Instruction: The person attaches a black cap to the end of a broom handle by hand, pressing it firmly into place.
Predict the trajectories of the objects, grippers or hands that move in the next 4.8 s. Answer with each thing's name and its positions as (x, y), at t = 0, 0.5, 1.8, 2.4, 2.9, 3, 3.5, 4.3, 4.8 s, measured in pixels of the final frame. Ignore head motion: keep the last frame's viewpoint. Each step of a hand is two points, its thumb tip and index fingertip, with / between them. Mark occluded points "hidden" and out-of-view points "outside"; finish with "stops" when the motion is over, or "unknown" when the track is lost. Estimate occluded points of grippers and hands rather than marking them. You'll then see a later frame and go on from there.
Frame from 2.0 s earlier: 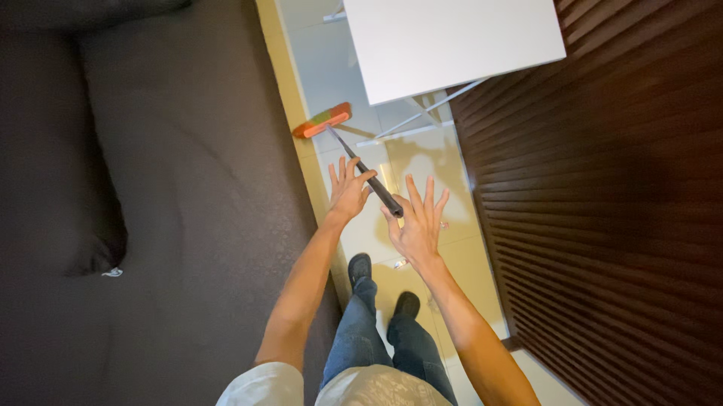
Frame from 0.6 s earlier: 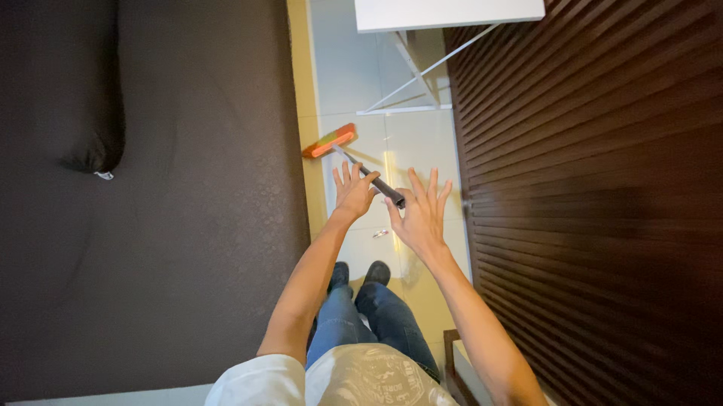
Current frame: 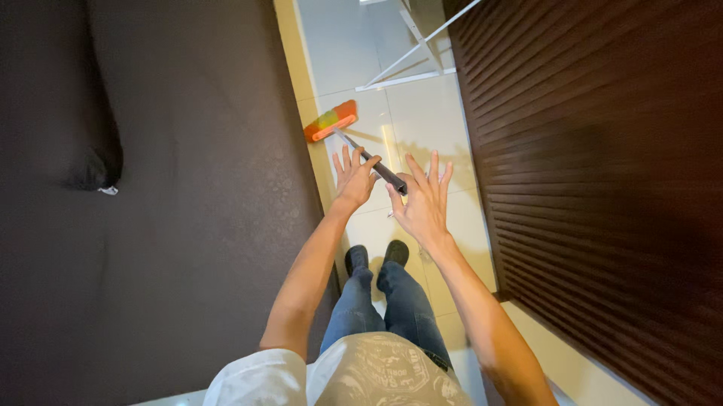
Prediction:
orange broom with black handle: (357, 148) (363, 150) (439, 215) (381, 175) (398, 186) (407, 191) (468, 241) (470, 235) (425, 199)
left hand: (377, 176)/(382, 154) (388, 181)/(394, 160) (456, 240)/(465, 227) (399, 207)/(411, 191) (422, 219)/(431, 205) (434, 226)/(441, 212) (491, 269)/(498, 253) (482, 257)/(494, 246) (454, 227)/(464, 208)
right hand: (389, 189)/(397, 178) (405, 198)/(415, 187) (495, 273)/(504, 264) (424, 235)/(435, 221) (452, 246)/(461, 237) (463, 252)/(472, 244) (528, 303)/(539, 294) (521, 297)/(534, 287) (471, 243)/(487, 229)

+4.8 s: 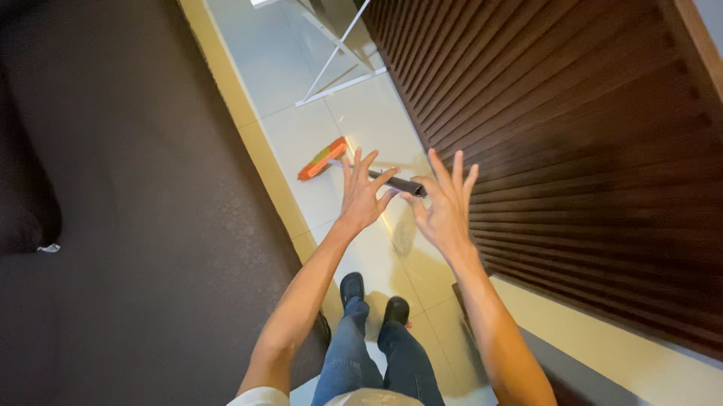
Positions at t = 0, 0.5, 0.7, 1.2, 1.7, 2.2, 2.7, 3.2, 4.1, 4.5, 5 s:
orange broom with black handle: (354, 168) (369, 177) (388, 189) (444, 228) (467, 236) (426, 157) (399, 126) (428, 162) (476, 227) (453, 185) (417, 114)
left hand: (393, 194)/(397, 171) (411, 206)/(416, 190) (428, 219)/(433, 202) (473, 258)/(482, 243) (483, 253)/(494, 242) (448, 183)/(458, 172) (420, 166)/(430, 153) (446, 198)/(457, 185) (492, 249)/(501, 238) (467, 213)/(476, 203) (431, 155)/(445, 140)
right hand: (403, 197)/(415, 181) (432, 217)/(447, 201) (451, 233)/(465, 219) (507, 281)/(523, 270) (523, 281)/(540, 271) (478, 203)/(494, 190) (442, 177)/(455, 167) (477, 212)/(491, 202) (533, 274)/(549, 265) (502, 232)/(517, 224) (459, 168)/(474, 158)

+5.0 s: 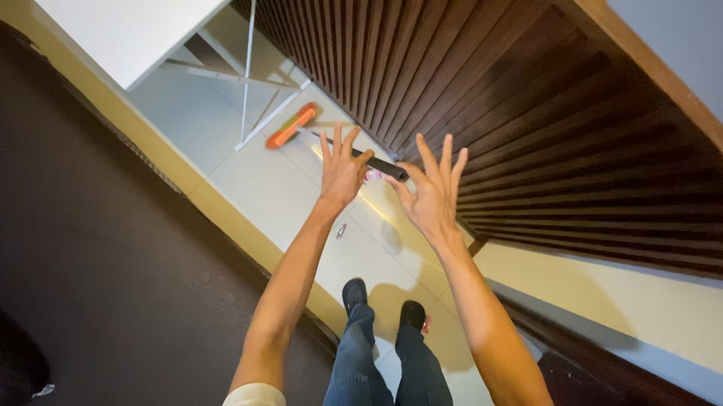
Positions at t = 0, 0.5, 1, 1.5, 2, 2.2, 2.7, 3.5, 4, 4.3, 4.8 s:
orange broom with black handle: (331, 141) (348, 151) (402, 203) (444, 251) (400, 247) (360, 238) (323, 238) (407, 284) (455, 315) (452, 307) (419, 245)
left hand: (366, 171)/(373, 152) (378, 182)/(388, 169) (426, 225)/(438, 212) (469, 269)/(474, 253) (428, 265)/(433, 250) (395, 253)/(398, 235) (367, 258)/(365, 240) (444, 296)/(441, 275) (481, 316)/(484, 300) (469, 310)/(476, 295) (440, 271)/(451, 257)
right hand: (390, 182)/(401, 166) (403, 195)/(415, 183) (459, 247)/(471, 233) (506, 297)/(518, 283) (461, 296)/(472, 282) (422, 283)/(432, 267) (386, 281)/(391, 263) (475, 325)/(481, 308) (530, 358)/(538, 341) (519, 358)/(528, 341) (480, 316)/(491, 299)

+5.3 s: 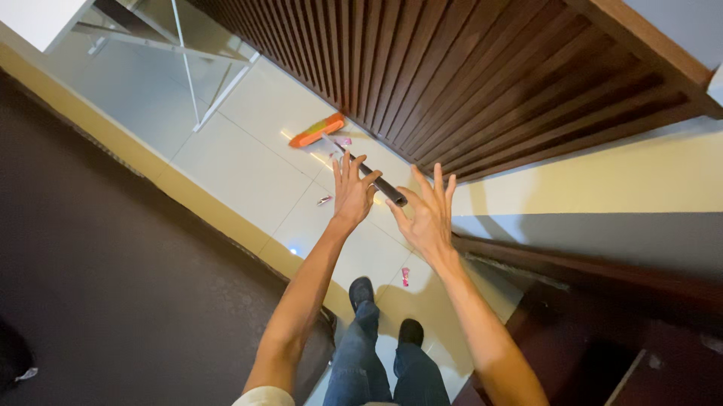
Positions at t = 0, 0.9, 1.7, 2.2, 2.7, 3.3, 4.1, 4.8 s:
orange broom with black handle: (350, 156) (400, 241) (375, 311) (303, 312) (290, 294) (372, 319) (433, 350) (286, 287)
left hand: (372, 189)/(380, 173) (416, 259)/(425, 243) (385, 315)/(395, 301) (335, 314)/(339, 301) (326, 308)/(330, 289) (416, 329)/(418, 312) (453, 346)/(461, 338) (321, 288)/(331, 276)
right hand: (389, 205)/(399, 189) (449, 291)/(457, 275) (405, 363)/(416, 351) (344, 370)/(349, 355) (339, 345)/(341, 328) (442, 363)/(446, 349) (490, 401)/(499, 385) (345, 333)/(348, 314)

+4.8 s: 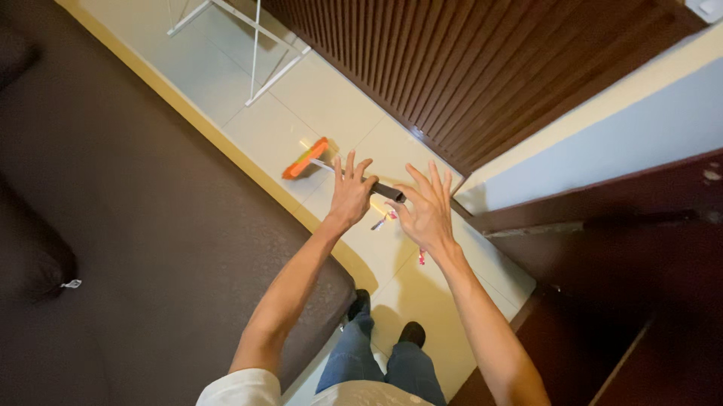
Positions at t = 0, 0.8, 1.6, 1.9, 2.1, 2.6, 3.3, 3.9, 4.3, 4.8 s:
orange broom with black handle: (343, 173) (356, 188) (448, 237) (473, 256) (483, 263) (481, 243) (480, 217) (492, 263) (494, 281) (496, 315)
left hand: (367, 189)/(377, 180) (386, 211)/(391, 195) (488, 264)/(491, 251) (514, 286)/(520, 272) (518, 289)/(526, 278) (497, 269)/(507, 261) (490, 267)/(500, 258) (502, 314)/(513, 307) (501, 322)/(515, 318) (499, 344)/(517, 340)
right hand: (392, 206)/(397, 190) (405, 217)/(410, 202) (512, 276)/(521, 265) (544, 299)/(554, 289) (555, 307)/(563, 295) (527, 290)/(542, 283) (505, 290)/(516, 282) (522, 344)/(536, 340) (526, 358)/(540, 352) (538, 391)/(551, 383)

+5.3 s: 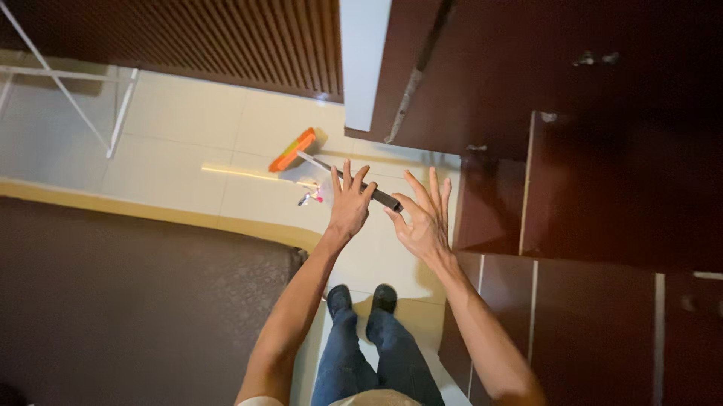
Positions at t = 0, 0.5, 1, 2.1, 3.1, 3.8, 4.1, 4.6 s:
orange broom with black handle: (333, 170) (248, 177) (260, 194) (376, 210) (358, 177) (334, 155) (336, 157) (356, 188)
left hand: (362, 200)/(374, 183) (289, 198)/(298, 183) (311, 207)/(307, 191) (413, 230)/(417, 218) (386, 199)/(394, 191) (360, 195)/(365, 179) (363, 200)/(369, 184) (379, 221)/(384, 205)
right hand: (389, 213)/(394, 197) (308, 204)/(311, 187) (341, 211)/(340, 196) (451, 249)/(455, 237) (415, 230)/(423, 217) (369, 210)/(376, 197) (371, 214)/(380, 202) (390, 238)/(399, 225)

